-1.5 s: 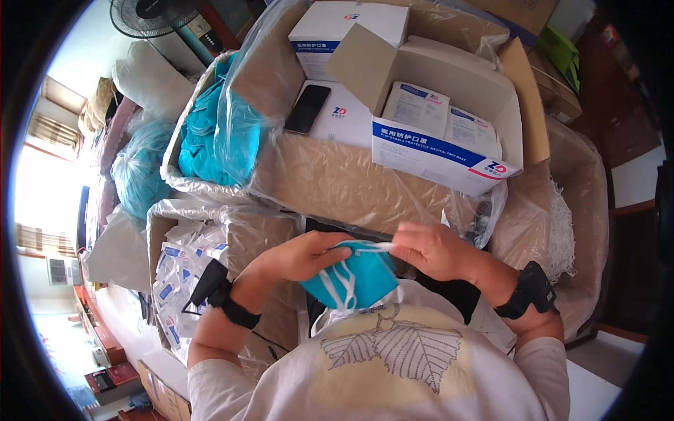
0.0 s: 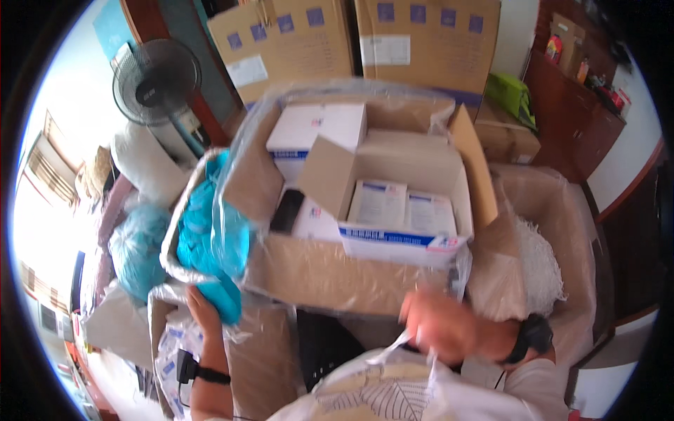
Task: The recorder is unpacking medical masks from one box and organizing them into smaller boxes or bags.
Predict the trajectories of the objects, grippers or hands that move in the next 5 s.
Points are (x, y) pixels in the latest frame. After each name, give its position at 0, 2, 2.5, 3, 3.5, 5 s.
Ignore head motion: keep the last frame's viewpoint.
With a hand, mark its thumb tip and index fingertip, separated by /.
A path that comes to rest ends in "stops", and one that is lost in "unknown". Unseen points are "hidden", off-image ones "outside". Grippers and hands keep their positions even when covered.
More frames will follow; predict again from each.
teal folded masks: (221, 298) (343, 295) (357, 336) (350, 343) (259, 312) (208, 198)
white elastic mask straps: (398, 345) (372, 323) (367, 309) (361, 319) (395, 361) hidden
left hand: (211, 277)/(227, 279) (322, 280)/(326, 280) (361, 297)/(357, 302) (356, 310)/(355, 316) (248, 287)/(255, 291) (194, 210)/(201, 215)
right hand: (404, 340)/(409, 329) (359, 304)/(363, 302) (373, 310)/(382, 307) (372, 323)/(378, 318) (415, 341)/(418, 339) (455, 234)/(452, 243)

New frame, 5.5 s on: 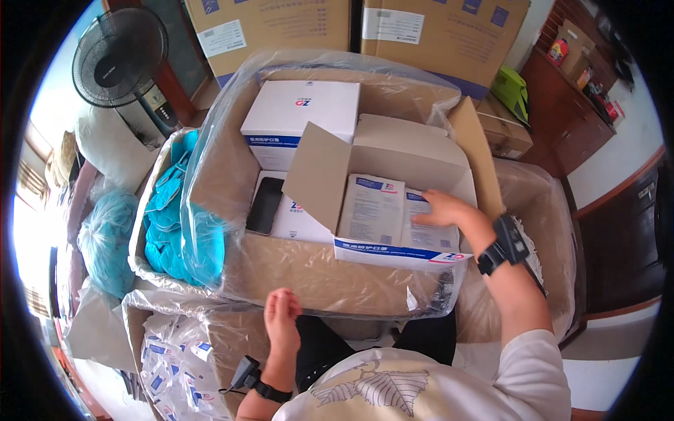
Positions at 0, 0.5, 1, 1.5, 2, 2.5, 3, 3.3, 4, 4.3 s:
white and blue mask packets: (430, 226) (432, 222) (433, 216) (500, 212) (379, 377) (339, 386) (325, 365) (327, 354) (308, 349) (247, 332)
teal folded masks: hidden hidden hidden hidden hidden hidden (329, 326) (297, 308) (329, 332) (420, 217)
white elastic mask straps: hidden hidden hidden hidden hidden hidden hidden hidden (346, 365) (357, 170)
left hand: (278, 292)/(286, 292) (304, 308)/(311, 309) (304, 319)/(312, 320) (347, 296)/(344, 281) (371, 318)/(361, 308) (360, 343)/(351, 339) (311, 303)/(318, 311) (260, 278)/(275, 283) (263, 299)/(277, 304) (159, 346)/(164, 333)
right hand: (414, 220)/(425, 198) (415, 198)/(430, 196) (428, 188)/(433, 179) (515, 168)/(513, 156) (409, 306)/(405, 277) (367, 342)/(375, 334) (359, 355)/(365, 349) (384, 374)/(383, 367) (342, 340)/(342, 335) (447, 252)/(429, 237)

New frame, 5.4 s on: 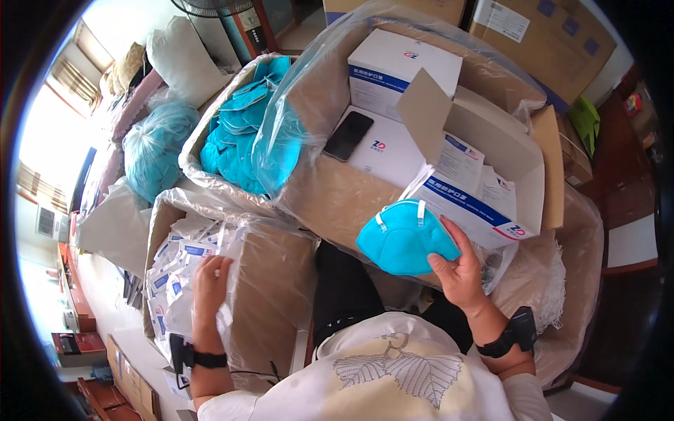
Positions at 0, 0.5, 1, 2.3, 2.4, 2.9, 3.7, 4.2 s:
teal folded masks: (406, 239) (420, 248) (374, 255) (397, 270) (392, 275) (380, 282) (371, 290) (335, 266)
white elastic mask straps: (414, 187) (429, 188) (434, 279) (434, 212) (431, 217) (404, 313) (390, 276) (379, 254)
left hand: (230, 260)/(233, 265) (390, 246)/(407, 239) (359, 239)/(351, 249) (392, 256)/(389, 240) (390, 267)/(386, 250) (388, 267)/(389, 245) (405, 228)/(389, 232) (369, 192)/(349, 201)
right hand: (430, 258)/(440, 221) (441, 286)/(439, 273) (465, 274)/(466, 264) (411, 259)/(416, 254) (413, 266)/(419, 251) (392, 283)/(395, 269) (388, 287)/(380, 283) (413, 270)/(409, 272)

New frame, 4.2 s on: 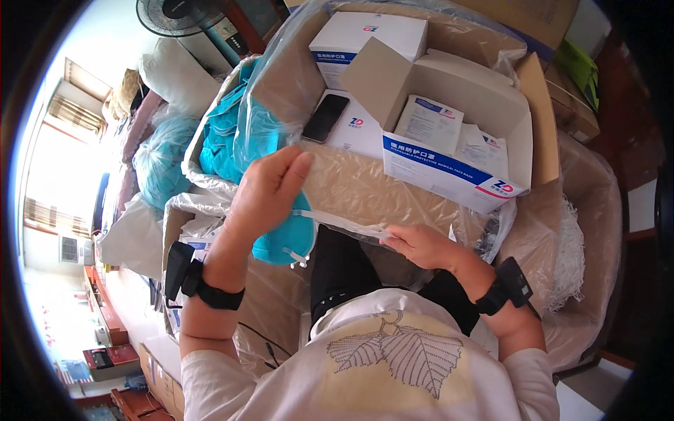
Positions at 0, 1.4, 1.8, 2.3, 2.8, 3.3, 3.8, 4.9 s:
teal folded masks: (286, 236) (292, 260) (346, 298) (306, 312) (282, 323) (291, 319) (308, 303) (313, 301)
white elastic mask straps: (342, 224) (346, 253) (386, 253) (365, 296) (377, 319) (368, 299) (339, 253) (356, 262)
left hand: (309, 163)/(297, 175) (333, 227)/(336, 204) (392, 269)/(402, 245) (356, 292)/(348, 301) (346, 327)/(330, 324) (341, 307)/(332, 314) (332, 251)/(334, 270) (352, 267)/(360, 257)
right hand: (390, 240)/(390, 243) (377, 251)/(379, 251) (390, 254)/(392, 252) (386, 298)/(400, 309) (424, 328)/(442, 336) (452, 306)/(470, 319) (409, 258)/(402, 273) (376, 274)/(378, 276)

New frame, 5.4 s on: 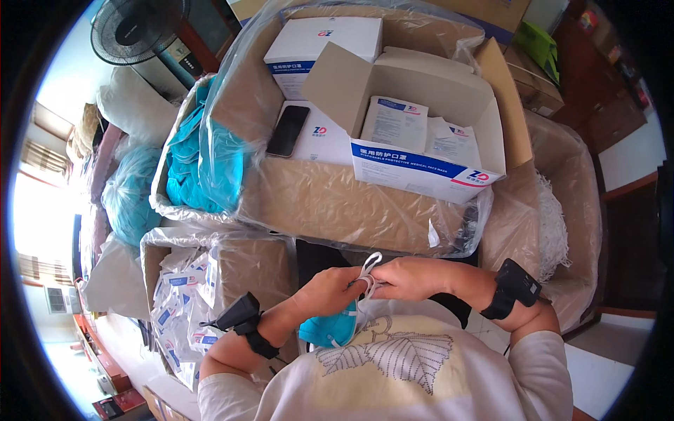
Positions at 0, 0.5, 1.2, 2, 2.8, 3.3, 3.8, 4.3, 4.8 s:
teal folded masks: (329, 326) (301, 346) (305, 290) (333, 276) (336, 287) (285, 267) (306, 274) (349, 274) (331, 290)
white elastic mask straps: (369, 277) (366, 333) (320, 248) hidden (346, 274) (334, 253) (359, 265) (380, 274) (397, 281)
left hand: (363, 282)/(367, 280) (351, 341)/(353, 338) (292, 224)/(303, 227) (301, 238)/(292, 215) (334, 249)/(326, 257) (272, 220)/(289, 242) (300, 228)/(327, 213) (350, 244)/(342, 235) (337, 257)/(330, 261)
right hand: (374, 292)/(376, 288) (424, 337)/(435, 337) (394, 261)/(392, 266) (347, 275)/(354, 279) (360, 288)/(367, 286) (366, 241)/(372, 227) (331, 268)/(332, 247) (346, 264)/(349, 249) (347, 287)/(358, 290)

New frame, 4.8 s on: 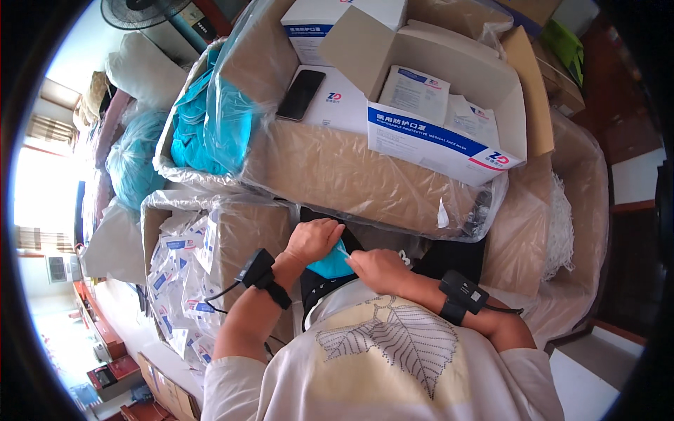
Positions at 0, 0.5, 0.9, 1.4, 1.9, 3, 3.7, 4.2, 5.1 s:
teal folded masks: (333, 262) (344, 233) (385, 243) (388, 244) (416, 245) (201, 165) (194, 160) (186, 167) (257, 212)
white elastic mask straps: (402, 259) (386, 261) (455, 209) (493, 247) (546, 236) hidden hidden hidden hidden
left hand: (342, 228)/(334, 232) (331, 189)/(327, 199) (376, 183)/(376, 202) (382, 208)/(371, 212) (416, 229)/(411, 216) (170, 173)/(193, 147) (182, 169)/(192, 165) (180, 167)/(180, 168) (238, 180)/(249, 182)
right hand: (350, 261)/(361, 265) (388, 255)/(395, 267) (457, 212)/(449, 227) (527, 208)/(520, 235) (597, 204)/(583, 228) (407, 238)/(402, 225) (409, 242)/(409, 232) (395, 223)/(394, 218) (258, 213)/(260, 208)

